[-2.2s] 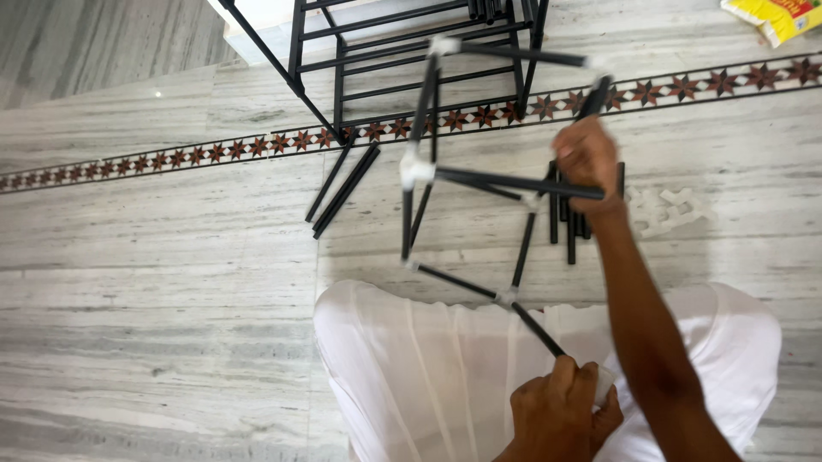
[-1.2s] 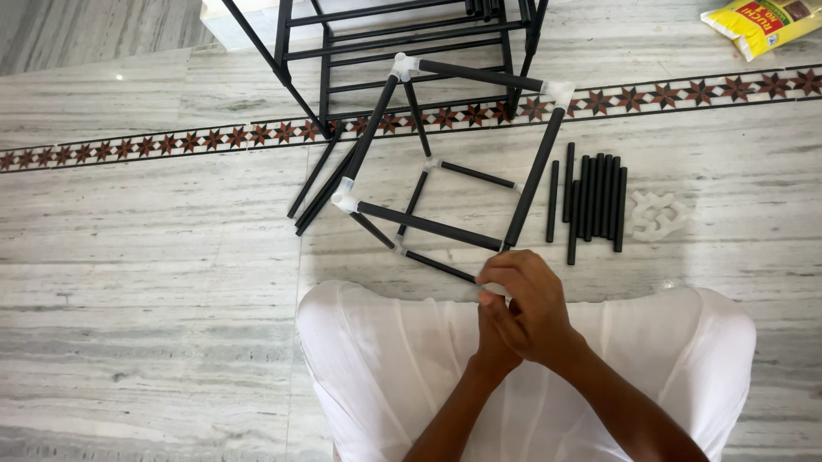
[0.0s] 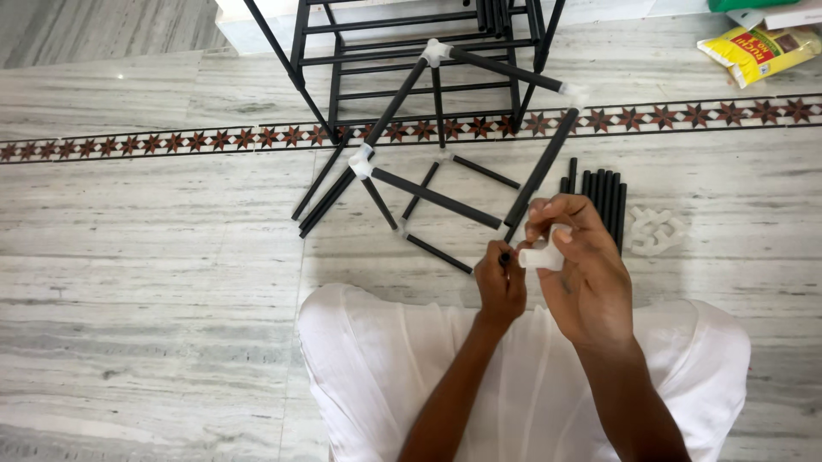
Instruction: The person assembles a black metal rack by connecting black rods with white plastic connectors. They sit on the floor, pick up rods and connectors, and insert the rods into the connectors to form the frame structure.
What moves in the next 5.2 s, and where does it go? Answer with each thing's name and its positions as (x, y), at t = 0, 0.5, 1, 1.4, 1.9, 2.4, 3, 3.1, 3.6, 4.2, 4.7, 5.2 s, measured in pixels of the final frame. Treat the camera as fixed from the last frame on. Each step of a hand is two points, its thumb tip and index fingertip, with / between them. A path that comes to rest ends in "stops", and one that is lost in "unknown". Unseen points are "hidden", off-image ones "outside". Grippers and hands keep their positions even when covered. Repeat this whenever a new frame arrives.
cube frame of black rods and white connectors: (462, 160) (458, 128) stops
white plastic connector: (545, 254) (514, 238) (474, 461) (500, 376) (547, 223) (511, 192) (503, 194) (500, 193) (509, 204) (522, 184) (517, 199) (512, 201)
left hand: (515, 251)/(512, 258) (473, 243)/(461, 229) (452, 235)/(444, 222) (454, 241)/(449, 227) (467, 212)/(462, 205) (507, 198)/(501, 173) (496, 204)/(495, 185) (494, 203)/(495, 186) (500, 214)/(528, 220) (481, 198)/(487, 184) (488, 198)/(488, 168) (489, 198)/(492, 171)
right hand: (562, 234)/(554, 213) (519, 261)/(532, 233) (509, 446)/(498, 439) outside/(460, 448) (533, 247)/(534, 217) (520, 192)/(525, 178) (529, 201)/(543, 173) (527, 201)/(541, 175) (526, 214)/(524, 185) (528, 200)/(537, 166) (516, 215)/(516, 189) (511, 222)/(513, 200)

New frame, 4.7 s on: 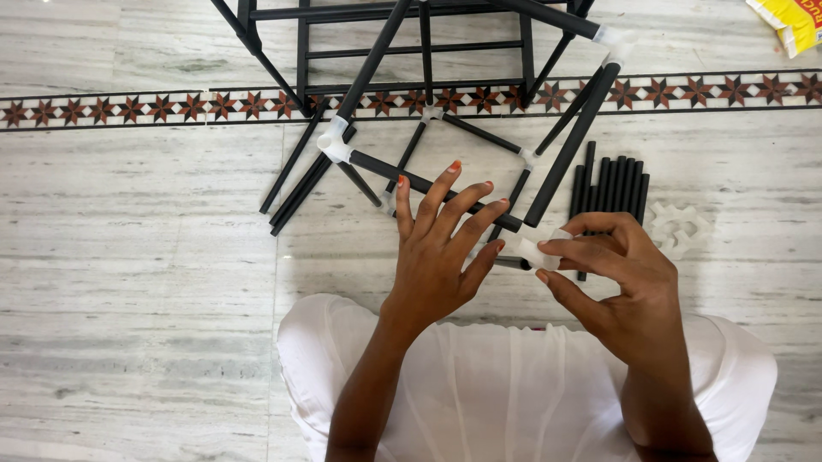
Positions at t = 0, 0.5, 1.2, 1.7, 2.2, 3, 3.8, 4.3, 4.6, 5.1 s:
cube frame of black rods and white connectors: (462, 126) (462, 126) (460, 137) (460, 141) (473, 127) (477, 130) (509, 131) (506, 142) (505, 143) (509, 151)
white plastic connector: (542, 252) (535, 251) (532, 251) (534, 254) (530, 244) (518, 252) (488, 255) (411, 229) (413, 238) (424, 244)
left hand: (502, 240)/(505, 203) (503, 239)/(510, 206) (482, 242)/(512, 236) (504, 258)/(502, 241) (506, 253)/(517, 232) (530, 250)/(529, 216) (501, 251)/(514, 216) (366, 164)/(391, 116) (393, 189)/(415, 126) (405, 195)/(450, 149)
right hand: (539, 271)/(543, 239) (531, 277)/(538, 252) (534, 265)/(535, 248) (540, 266)/(538, 256) (528, 274)/(543, 223) (561, 213)/(545, 194) (532, 241)/(532, 231) (774, 192)/(714, 129) (729, 207)/(642, 172) (700, 217)/(611, 217)

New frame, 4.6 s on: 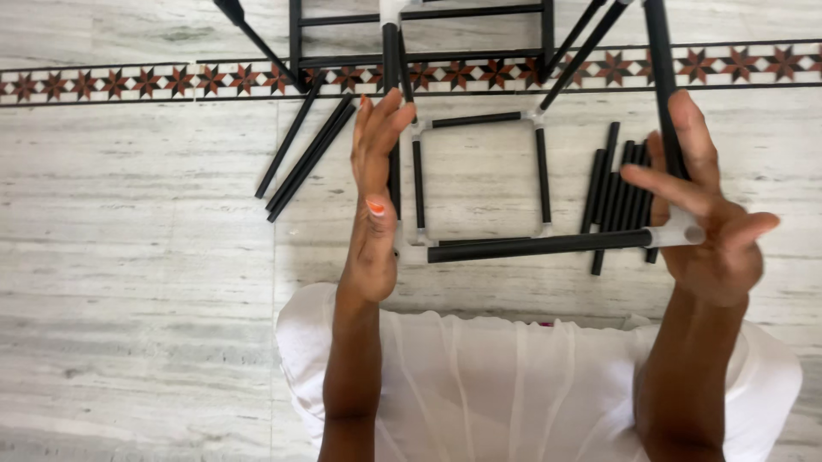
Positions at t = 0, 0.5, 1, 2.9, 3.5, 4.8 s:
cube frame of black rods and white connectors: (514, 141) (518, 148) (515, 149) (511, 144) (517, 145) (500, 239)
white plastic connector: (408, 252) (420, 257) (410, 253) hidden (402, 202) (389, 303)
left hand: (384, 203)/(409, 121) (397, 211)/(450, 147) (374, 212)/(424, 156) (387, 168)/(409, 158) (410, 239)/(393, 187) (382, 344)/(398, 263)
right hand: (773, 218)/(668, 172) (735, 227)/(627, 218) (699, 217)/(626, 205) (619, 138)/outside (743, 183)/(671, 120) (637, 315)/(613, 276)

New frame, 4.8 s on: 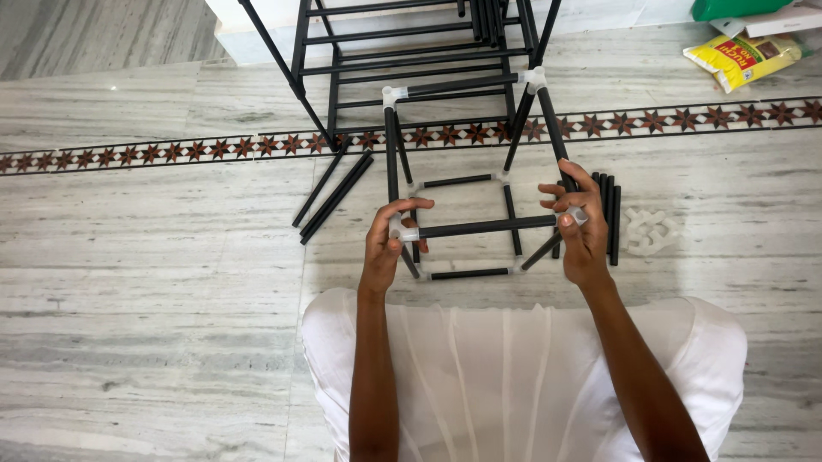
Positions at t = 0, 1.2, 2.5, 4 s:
cube frame of black rods and white connectors: (475, 177) (484, 153) (484, 155) (496, 153)
white plastic connector: (402, 231) (417, 214) (458, 226) (454, 227)
short black rod: hidden (570, 233) (431, 221) (386, 153)
left hand: (397, 243)/(409, 204) (403, 211)/(420, 189) (429, 219)/(462, 200) (431, 216)/(460, 203)
right hand: (566, 214)/(554, 204) (561, 252)/(580, 256) (550, 126)/(511, 148) (419, 105)/(417, 115)

